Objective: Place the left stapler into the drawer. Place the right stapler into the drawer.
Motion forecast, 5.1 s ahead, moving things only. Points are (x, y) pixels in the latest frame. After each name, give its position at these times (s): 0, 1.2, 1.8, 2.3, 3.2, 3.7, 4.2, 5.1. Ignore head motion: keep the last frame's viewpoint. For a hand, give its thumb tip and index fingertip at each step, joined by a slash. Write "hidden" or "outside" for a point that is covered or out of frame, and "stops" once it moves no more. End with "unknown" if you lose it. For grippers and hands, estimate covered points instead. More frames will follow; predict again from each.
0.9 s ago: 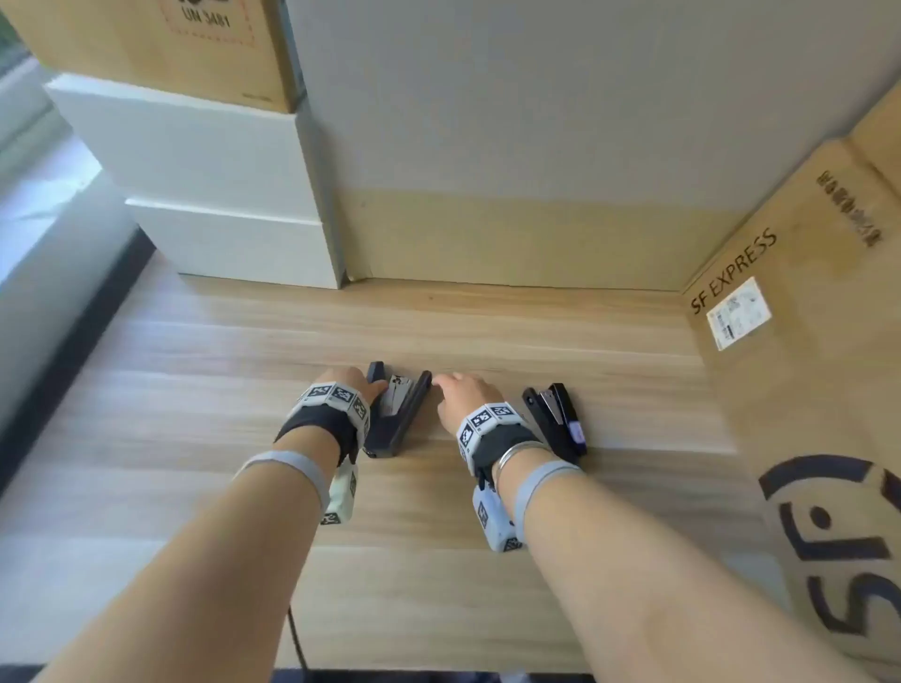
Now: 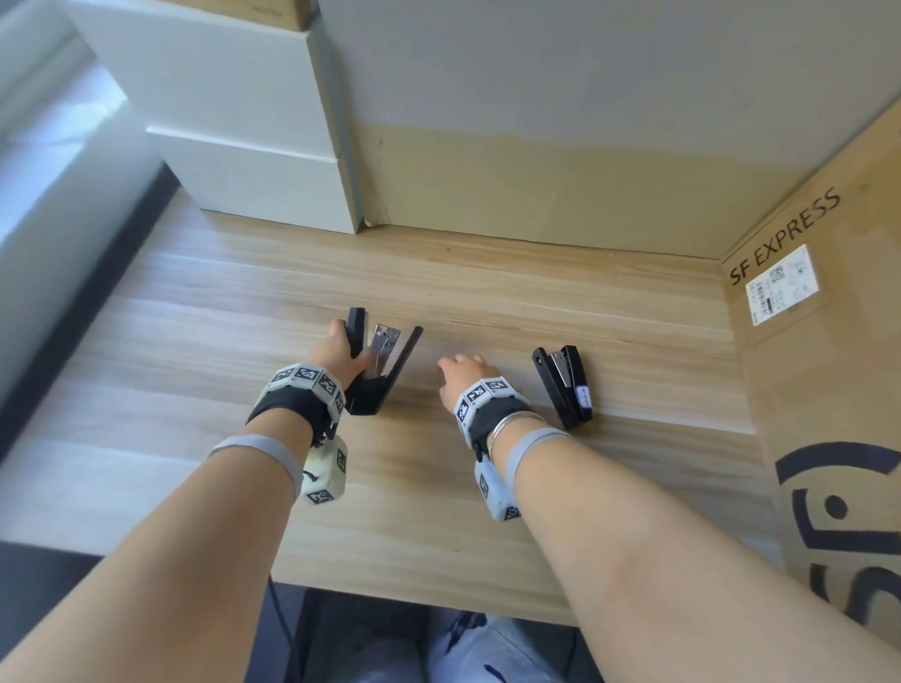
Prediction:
large dark gray stapler: (377, 366) (63, 666) (145, 623) (150, 623) hidden hidden hidden outside
small black stapler: (565, 386) (565, 386) (565, 386) (565, 386) (565, 386) (562, 374) (464, 389) (94, 635)
left hand: (370, 347)/(349, 344) (69, 662)/(25, 674) (157, 640)/(121, 638) (161, 646)/(130, 634) (241, 433)/(245, 433) (361, 396)/(365, 397) (299, 413)/(306, 413) (6, 665)/(30, 658)
right hand: (453, 379)/(444, 367) (231, 467)/(224, 425) (231, 473)/(230, 427) (235, 473)/(227, 427) (387, 415)/(388, 389) (554, 403)/(579, 357) (462, 424)/(489, 387) (89, 664)/(128, 609)

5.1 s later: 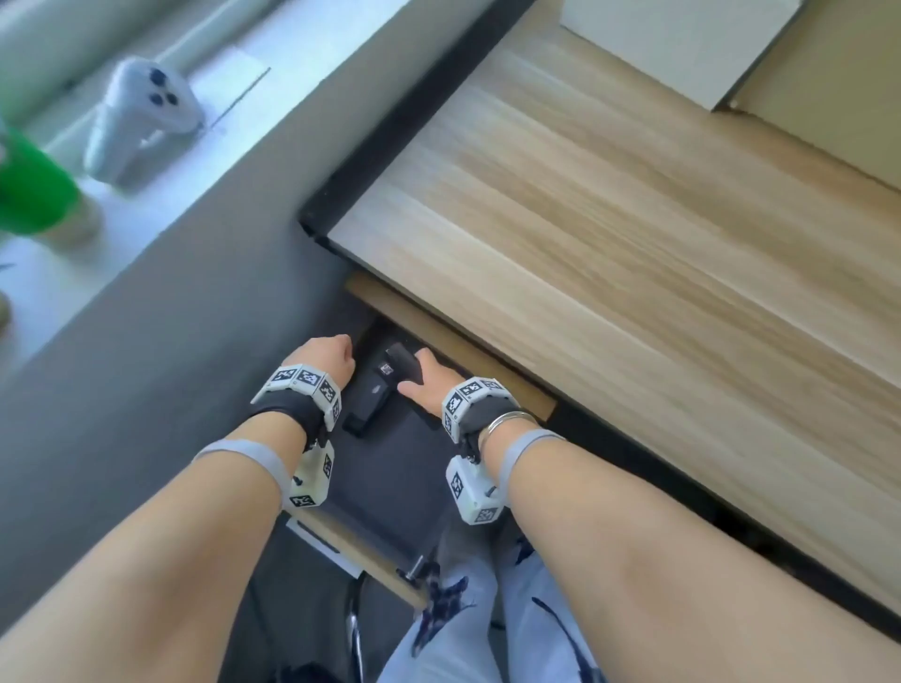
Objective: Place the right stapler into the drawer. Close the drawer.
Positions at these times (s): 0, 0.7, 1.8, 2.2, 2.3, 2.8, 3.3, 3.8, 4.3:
small black stapler: (405, 365) (444, 418) (448, 424) (448, 424) (448, 424) (448, 424) hidden hidden hidden
gray drawer with wooden front: (387, 458) (387, 458) (387, 458) (377, 449) (376, 449) (383, 437) (405, 394) (414, 365) (410, 367)
left hand: (338, 354)/(344, 359) (361, 404)/(365, 392) (327, 433)/(326, 436) (305, 526)/(300, 504) (298, 553)/(315, 496) (332, 498)/(320, 489) (406, 394)/(389, 431) (460, 352)/(426, 376) (446, 358)/(439, 361)
right hand: (400, 384)/(417, 360) (423, 429)/(436, 421) (508, 300)/(496, 297) (580, 316)/(575, 277) (581, 315)/(577, 275) (581, 315)/(578, 274) (582, 317)/(577, 274) stops

